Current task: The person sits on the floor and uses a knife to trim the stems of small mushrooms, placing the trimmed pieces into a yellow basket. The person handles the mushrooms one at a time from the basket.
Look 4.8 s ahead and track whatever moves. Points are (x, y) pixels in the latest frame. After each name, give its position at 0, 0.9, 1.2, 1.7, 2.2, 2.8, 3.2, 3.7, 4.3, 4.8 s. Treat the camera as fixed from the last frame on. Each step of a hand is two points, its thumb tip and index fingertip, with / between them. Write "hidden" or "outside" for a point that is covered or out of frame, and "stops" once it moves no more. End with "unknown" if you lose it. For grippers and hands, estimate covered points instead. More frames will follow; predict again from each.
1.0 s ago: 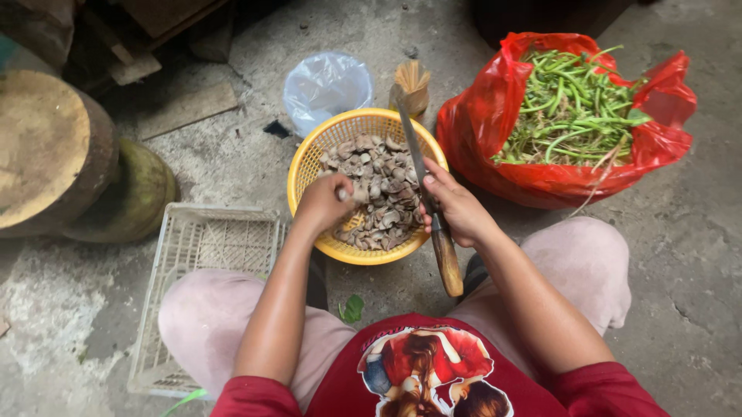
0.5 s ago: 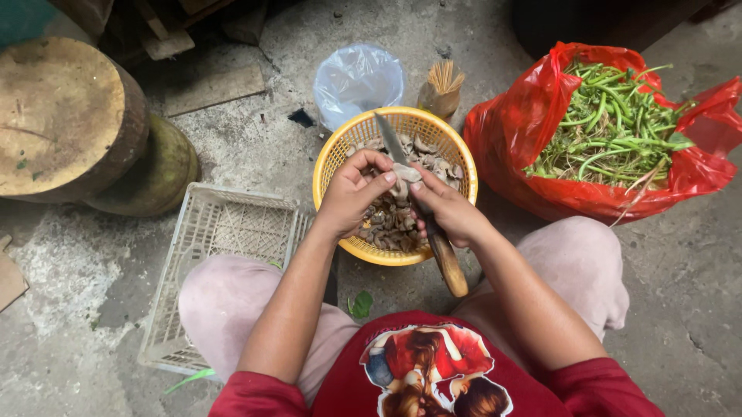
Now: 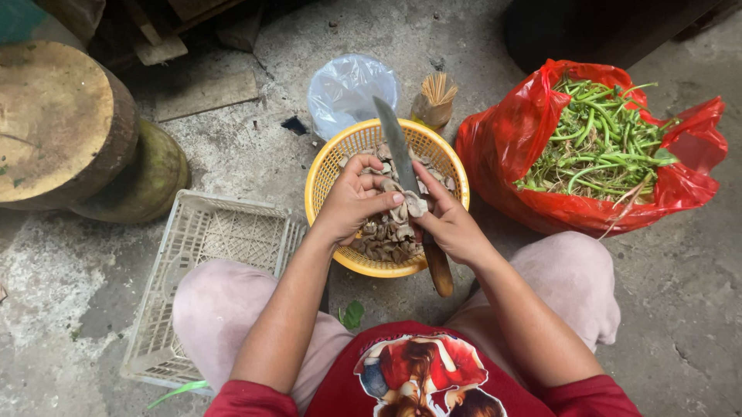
large knife with wooden handle: (413, 197) (418, 201) (416, 201) (422, 182) (423, 216) (439, 201) (446, 208) (451, 187) (459, 194) (462, 205)
small grey-brown mushroom: (413, 204) (406, 185) (404, 179) (415, 180) hidden hidden hidden hidden hidden hidden
left hand: (396, 197)/(382, 169) (393, 189)/(390, 174) (390, 180)/(383, 167) (409, 190)/(413, 179) (385, 174)/(378, 161) (396, 196)/(401, 181) (392, 197)/(398, 182) (409, 226)/(418, 220) (381, 199)/(382, 199) (384, 211)/(377, 202)
right hand: (410, 214)/(414, 163) (421, 195)/(408, 171) (413, 202)/(412, 168) (416, 186)/(422, 153) (419, 184)/(404, 178) (437, 187)/(445, 157) (441, 205)/(451, 168) (444, 191)/(450, 156) (452, 200)/(455, 162) (455, 208)/(458, 172)

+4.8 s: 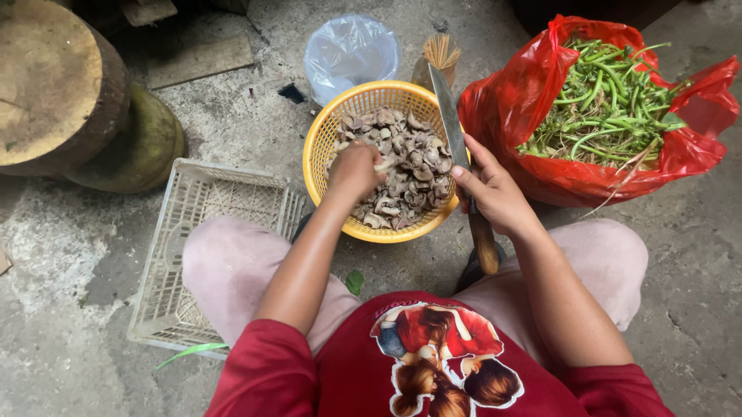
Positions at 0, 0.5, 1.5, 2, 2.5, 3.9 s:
large knife with wooden handle: (461, 169) (425, 150) (435, 161) (426, 182) (437, 156) (418, 155)
small grey-brown mushroom: (381, 166) (410, 143) (429, 147) (376, 139) hidden hidden
left hand: (383, 178)/(376, 169) (392, 146)/(408, 136) (425, 158)/(426, 146) (389, 146)/(381, 136) (385, 199)/(393, 192) (388, 140)/(380, 132)
right hand: (454, 172)/(458, 136) (418, 158)/(430, 119) (442, 147)/(430, 127) (425, 157)/(415, 145) (437, 151)/(446, 120) (426, 154)/(418, 138)

